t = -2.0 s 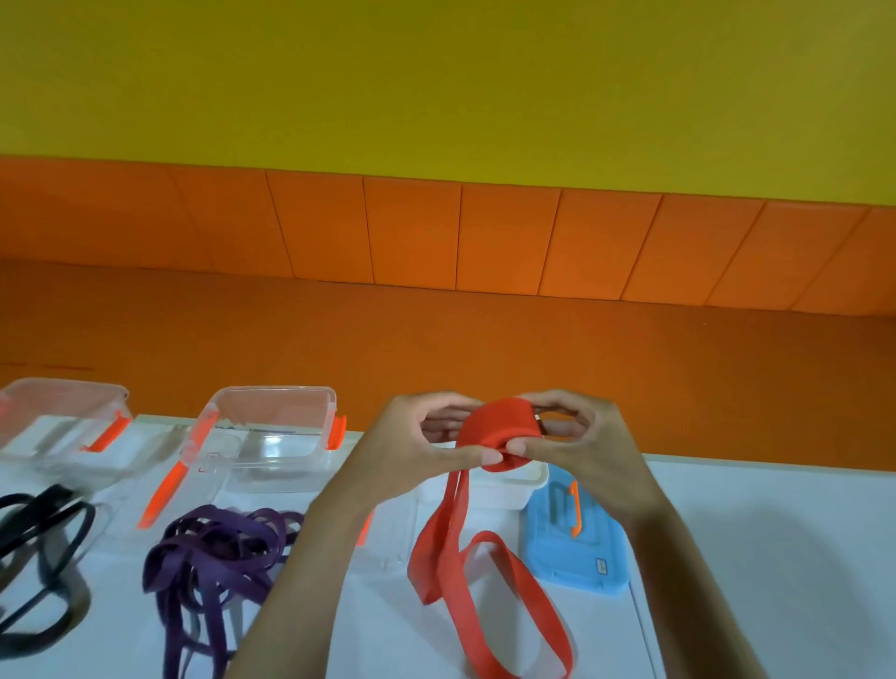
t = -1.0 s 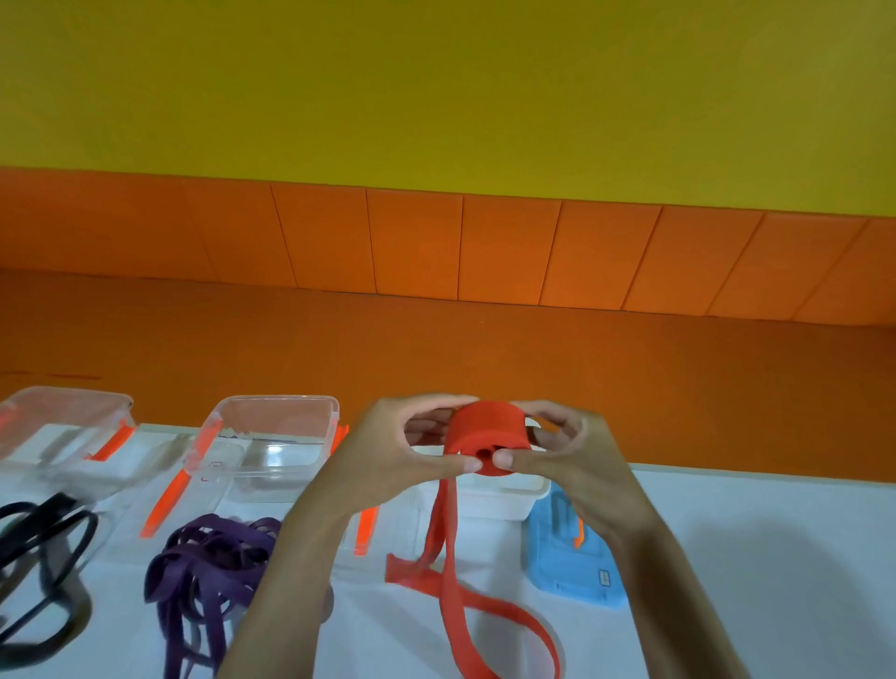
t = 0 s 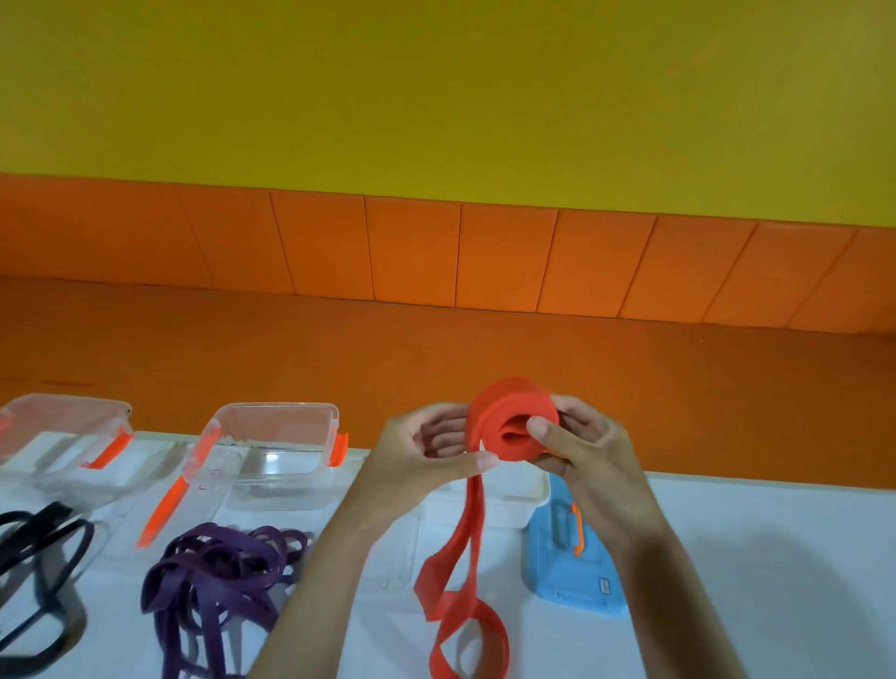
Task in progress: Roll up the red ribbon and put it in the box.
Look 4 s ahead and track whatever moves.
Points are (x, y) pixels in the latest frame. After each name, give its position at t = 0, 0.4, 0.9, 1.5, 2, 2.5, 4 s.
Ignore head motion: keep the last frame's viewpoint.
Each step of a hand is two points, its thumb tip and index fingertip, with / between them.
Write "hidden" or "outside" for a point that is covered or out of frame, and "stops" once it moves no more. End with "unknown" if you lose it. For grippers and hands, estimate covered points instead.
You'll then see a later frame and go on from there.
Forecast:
red ribbon: (511, 420) (500, 442) (494, 440) (499, 419) (500, 407) (496, 410) (522, 435)
left hand: (496, 454)/(484, 405) (488, 460)/(490, 407) (495, 459)/(481, 412) (485, 444)/(471, 402) (497, 424)/(481, 376) (485, 434)/(474, 402) (503, 442)/(493, 401)
right hand: (516, 433)/(521, 405) (512, 463)/(517, 411) (510, 454)/(511, 409) (512, 425)/(505, 406) (524, 413)/(517, 387) (521, 420)/(516, 388) (537, 435)/(530, 422)

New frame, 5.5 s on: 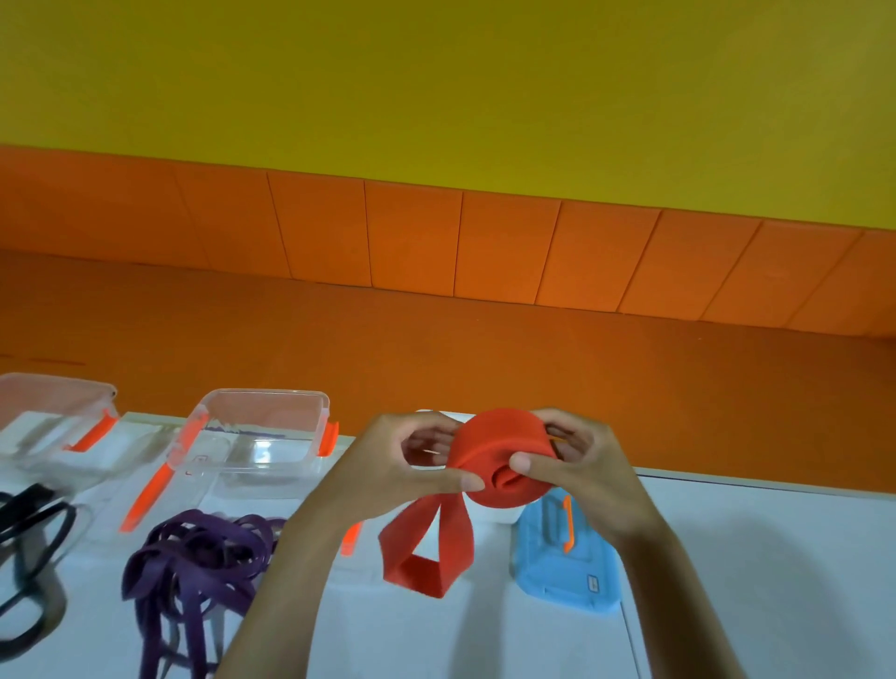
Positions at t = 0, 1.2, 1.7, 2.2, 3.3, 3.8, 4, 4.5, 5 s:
red ribbon: (501, 456) (498, 474) (513, 458) (533, 436) (452, 486) (426, 480) (399, 479) (384, 500) (398, 492)
left hand: (484, 478)/(480, 431) (488, 500)/(482, 439) (450, 530)/(445, 469) (422, 516)/(392, 520) (434, 495)/(434, 455) (393, 508)/(394, 474) (366, 498)/(372, 454) (357, 496)/(355, 437) (349, 492)/(359, 458)
right hand: (510, 459)/(509, 419) (525, 491)/(520, 453) (517, 451)/(522, 416) (553, 414)/(553, 394) (458, 484)/(461, 445) (443, 461)/(446, 440) (423, 464)/(425, 438) (403, 509)/(419, 466) (412, 494)/(428, 482)

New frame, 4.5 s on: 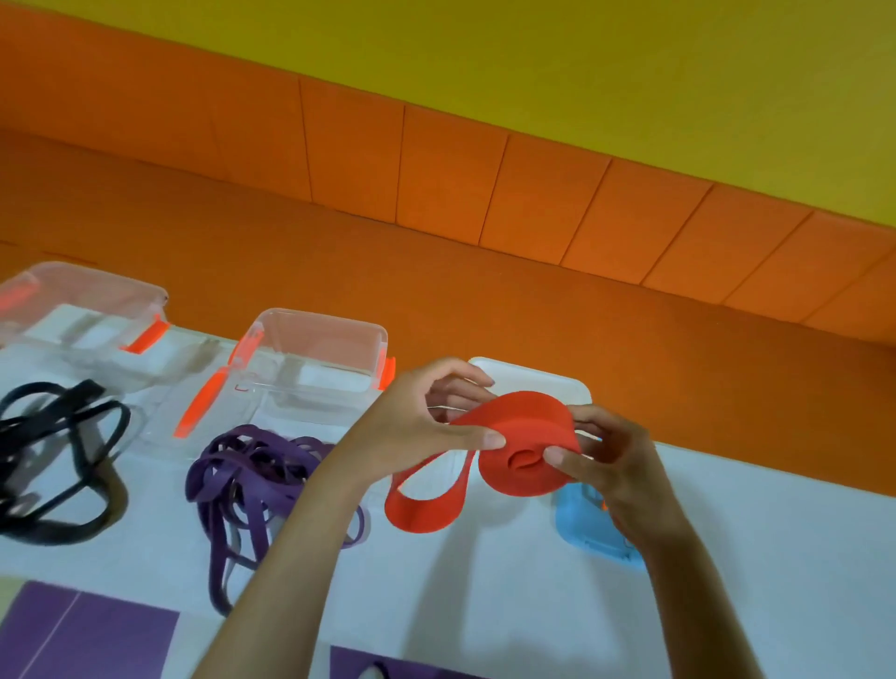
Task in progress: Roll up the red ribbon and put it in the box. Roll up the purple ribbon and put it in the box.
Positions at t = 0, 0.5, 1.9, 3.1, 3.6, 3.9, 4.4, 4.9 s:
red ribbon: (522, 444) (525, 437) (507, 439) (521, 421) (513, 424) (509, 429) (509, 419) (509, 419)
left hand: (501, 438)/(491, 378) (483, 432)/(485, 399) (470, 429)/(446, 416) (513, 394)/(502, 398) (505, 399)/(492, 402) (500, 403)/(489, 405) (494, 391)/(492, 392) (320, 475)/(324, 463)
right hand: (547, 456)/(552, 415) (539, 441)/(545, 431) (540, 433)/(537, 433) (536, 423)/(542, 426) (529, 426)/(541, 426) (526, 432)/(542, 428) (532, 400)/(532, 392) (396, 461)/(395, 461)

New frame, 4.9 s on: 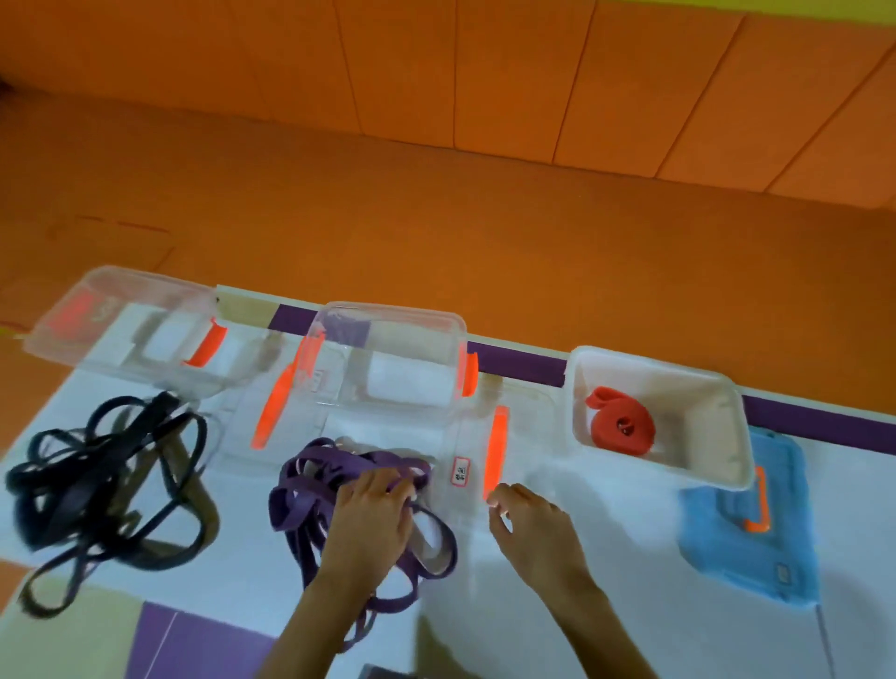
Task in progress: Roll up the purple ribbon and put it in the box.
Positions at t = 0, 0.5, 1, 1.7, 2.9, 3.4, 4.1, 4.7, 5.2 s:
purple ribbon: (343, 507) (368, 512) (311, 529) (344, 510) (395, 456) (403, 426) (351, 444) (346, 416) (374, 411)
left hand: (404, 518)/(408, 503) (287, 463)/(289, 475) (227, 468)/(227, 480) (335, 505)/(329, 483) (329, 597)/(349, 488) (302, 455)/(315, 448) (240, 432)/(243, 434) (250, 421)/(226, 382) (187, 400)/(232, 395)
right hand: (493, 504)/(490, 498) (407, 577)/(418, 573) (348, 503)/(373, 444) (304, 421)/(332, 374) (295, 438)/(304, 423) (331, 408)/(354, 408) (314, 475)/(340, 456) (246, 461)/(289, 395) (295, 407)/(322, 377)

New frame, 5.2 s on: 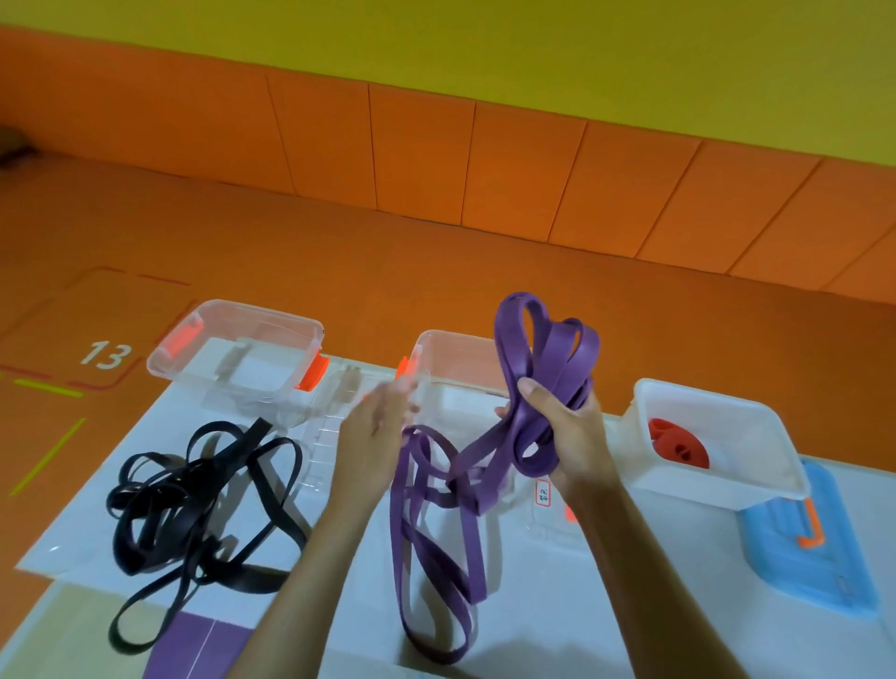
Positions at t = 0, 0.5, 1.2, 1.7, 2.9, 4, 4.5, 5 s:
purple ribbon: (521, 413) (521, 419) (471, 462) (510, 431) (511, 480) (558, 514) (526, 506) (530, 491)
left hand: (407, 386)/(424, 390) (487, 509)/(464, 498) (409, 479)/(418, 468) (415, 427)/(413, 423) (408, 452)/(403, 457) (505, 567)/(495, 559) (488, 477)/(502, 459) (442, 402)/(447, 393)
right hand: (522, 384)/(527, 366) (517, 395)/(522, 375) (489, 437)/(511, 410) (549, 404)/(576, 385) (503, 467)/(507, 442) (561, 494)/(552, 469) (549, 515)/(542, 484) (537, 507)/(531, 468)

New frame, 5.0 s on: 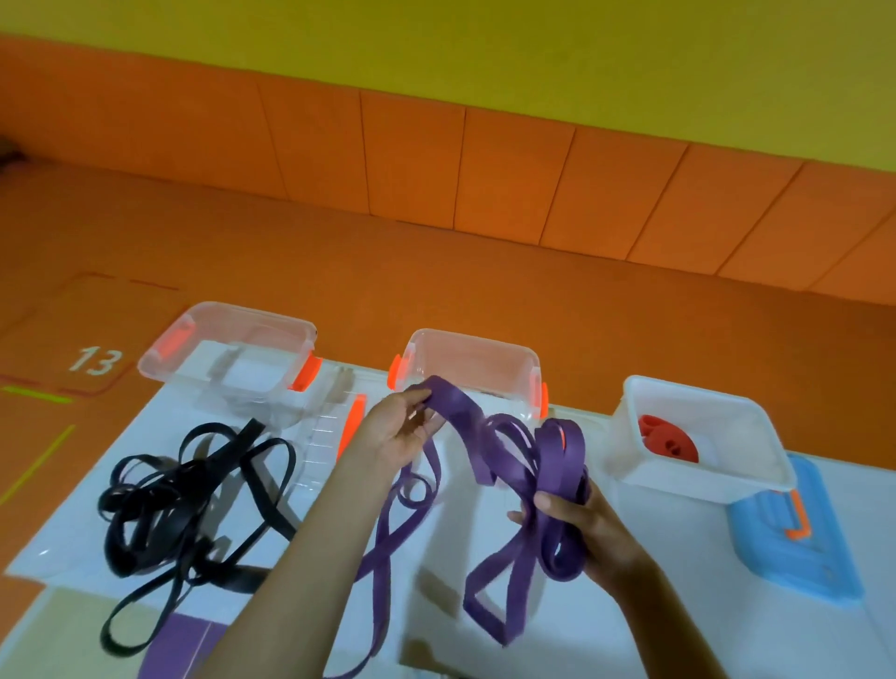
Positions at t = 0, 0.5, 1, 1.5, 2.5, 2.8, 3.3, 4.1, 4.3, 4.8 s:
purple ribbon: (521, 483) (519, 478) (516, 498) (495, 501) (480, 482) (473, 480) (441, 487) (423, 493) (423, 497) (395, 500)
left hand: (434, 398)/(439, 389) (380, 523)/(359, 479) (384, 569)/(386, 506) (428, 542)/(405, 468) (505, 472)/(489, 447) (461, 467)/(454, 446) (418, 487)/(414, 469) (358, 508)/(339, 476) (374, 499)/(314, 473) (512, 483)/(499, 421)
right hand: (528, 497)/(522, 460) (519, 469)/(516, 437) (506, 491)/(510, 461) (497, 495)/(505, 470) (483, 478)/(487, 464) (513, 457)/(499, 448) (519, 467)/(521, 455) (538, 438)/(518, 458) (530, 439)/(511, 446) (521, 452)/(511, 479)

